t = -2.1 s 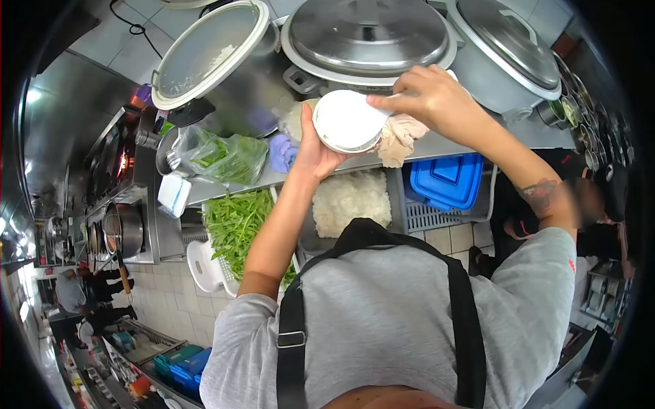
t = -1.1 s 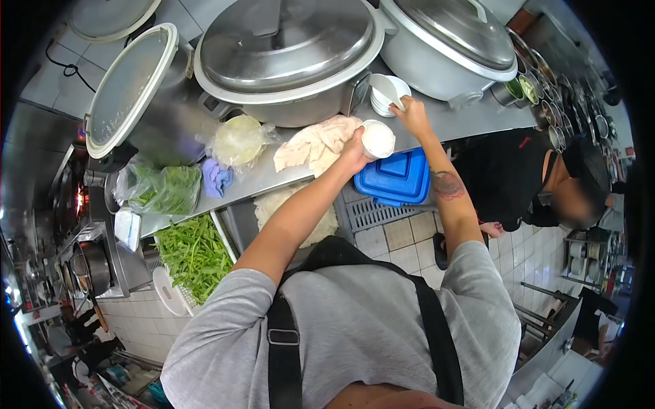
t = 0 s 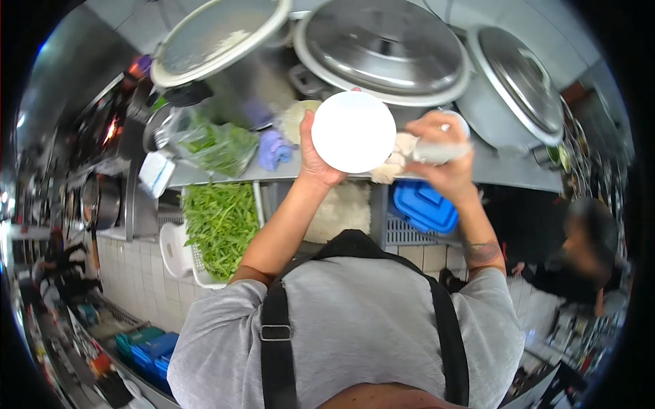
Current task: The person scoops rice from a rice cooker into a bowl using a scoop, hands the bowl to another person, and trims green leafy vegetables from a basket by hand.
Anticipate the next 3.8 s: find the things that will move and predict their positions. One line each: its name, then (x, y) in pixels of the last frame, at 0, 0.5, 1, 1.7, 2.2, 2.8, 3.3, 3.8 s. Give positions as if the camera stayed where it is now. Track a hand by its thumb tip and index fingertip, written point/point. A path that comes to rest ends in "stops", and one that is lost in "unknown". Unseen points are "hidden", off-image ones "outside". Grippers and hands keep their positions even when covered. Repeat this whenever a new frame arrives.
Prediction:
white rice bowl: (353, 132) (140, 50) (139, 56) (134, 60) (184, 20) (171, 33) (150, 43) (146, 44)
white plastic rice scoop: (437, 152) (197, 14) (201, 58) (200, 42) (187, 33) (169, 20) (212, 41) (210, 56)
left hand: (302, 106)/(359, 94) (120, 50)/(131, 44) (129, 56)/(125, 56) (133, 50)/(119, 61) (153, 18)/(179, 14) (137, 35)/(167, 23) (124, 54)/(136, 45) (124, 54)/(133, 49)
right hand: (407, 160)/(412, 128) (212, 7)/(209, 2) (205, 55)/(206, 49) (202, 47)/(211, 46) (177, 6)/(179, 5) (187, 18)/(188, 15) (218, 43)/(222, 39) (213, 60)/(219, 60)

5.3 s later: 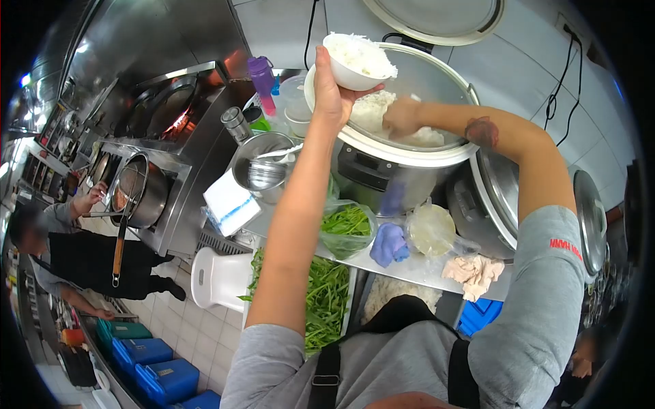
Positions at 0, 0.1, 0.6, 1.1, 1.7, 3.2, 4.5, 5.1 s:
white rice bowl: (358, 64) (354, 64) (341, 63) (359, 64) (365, 61) (361, 67) (345, 64) (342, 65)
white plastic rice scoop: hidden hidden (403, 125) (409, 49) (404, 42) (394, 49) (390, 66) (402, 60)
left hand: (313, 48)/(355, 43) (307, 50)/(350, 41) (301, 54)/(331, 41) (336, 45)/(339, 51) (330, 46)/(354, 45) (312, 46)/(351, 45) (296, 49)/(338, 41) (293, 50)/(335, 38)
right hand: (399, 131)/(399, 126) (395, 147)/(394, 140) (406, 133)/(411, 137) (422, 57)/(417, 61) (424, 79)/(408, 52) (416, 68)/(407, 58) (380, 108)/(390, 78) (399, 88)/(396, 72)

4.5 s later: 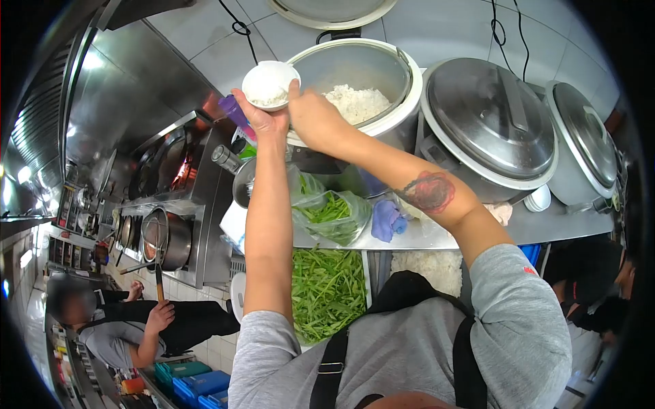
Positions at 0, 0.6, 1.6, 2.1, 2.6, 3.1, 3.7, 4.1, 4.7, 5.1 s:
white rice bowl: (270, 86) (269, 87) (268, 87) (279, 90) (282, 266) (292, 351) (295, 322) (292, 325) (304, 315) (302, 326)
white plastic rice scoop: (281, 80) (283, 73) (287, 79) (313, 75) (367, 116) (242, 180) (263, 171) (263, 171) (263, 171) hidden
hinged rice cooker lid: (333, 7) (333, 7) (333, 7) (333, 7) (333, 7) (333, 7) outside outside (312, 62) (359, 95)
left hand: (228, 94)/(260, 70) (227, 95)/(256, 70) (238, 92)/(263, 79) (237, 104)/(264, 72) (247, 305)/(268, 250) (261, 365)/(271, 339) (261, 329)/(277, 307) (257, 333)/(273, 309) (271, 320)/(293, 296) (280, 334)/(305, 307)
right hand: (301, 110)/(301, 83) (303, 89)/(298, 78) (273, 119)/(291, 99) (342, 116)/(335, 96) (381, 166)/(359, 145) (246, 180)/(248, 179) outside outside (378, 80)/(358, 35) (413, 171)/(425, 112)

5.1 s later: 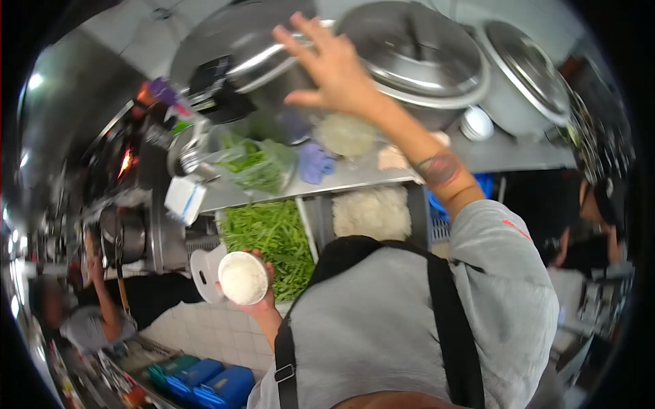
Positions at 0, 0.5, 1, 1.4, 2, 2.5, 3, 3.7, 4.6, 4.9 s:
white rice bowl: (243, 278) (280, 262) (310, 283) (342, 246) (487, 285) (516, 310) outside hidden hidden hidden
left hand: (216, 285)/(234, 254) (259, 263)/(284, 233) (292, 293)/(309, 260) (337, 235)/(352, 220) (494, 246)/(503, 269) (402, 233)/(416, 237) (362, 299)/(371, 298) (274, 315)/(283, 313) (257, 277)/(256, 270) (248, 307)/(240, 295)
right hand: (294, 91)/(283, 33) (468, 153)/(487, 135) (420, 184)/(418, 171) (417, 247)/(402, 191) (480, 311)/(531, 284) (502, 324)/(533, 301) unknown

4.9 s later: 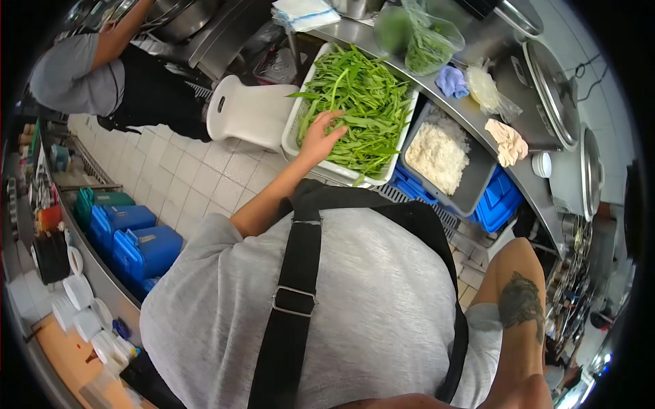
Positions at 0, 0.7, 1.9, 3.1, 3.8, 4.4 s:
leafy green stalk: (343, 120) (364, 99) (374, 120) (399, 112) hidden hidden
left hand: (345, 130)/(341, 113) (355, 119)/(373, 107) (375, 107)/(383, 102) (399, 106)/(394, 105) (352, 124)/(352, 120) (362, 90)/(362, 88)

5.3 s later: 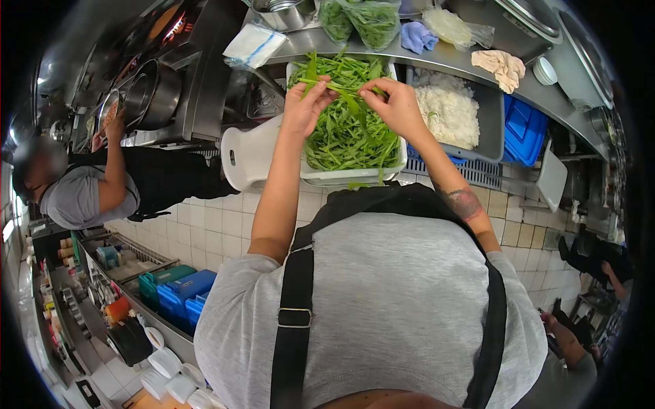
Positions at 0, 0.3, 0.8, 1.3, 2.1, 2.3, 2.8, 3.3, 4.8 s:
leafy green stalk: (338, 89) (344, 89) (347, 95) (360, 115) hidden hidden hidden hidden hidden
leafy green stalk: hidden hidden hidden hidden hidden (345, 85) (304, 63) (329, 72) (371, 81)
bunch of trimmed green leaves: hidden hidden hidden (388, 137) (425, 167) (429, 170) (395, 152) hidden hidden
left hand: (321, 83)/(325, 79) (331, 87)/(334, 80) (346, 92)/(348, 85) (357, 120)/(356, 113) (351, 102)/(349, 97) (346, 89)/(343, 88) (297, 54)/(293, 54) (311, 46)/(312, 48) (369, 76)/(359, 82)
right hand: (365, 93)/(364, 89) (369, 98)/(368, 93) (356, 99)/(359, 93) (382, 108)/(377, 111) (442, 129)/(436, 136) (442, 128)/(436, 136) (387, 113)/(387, 116) (355, 76)/(353, 72) (376, 89)/(380, 85)

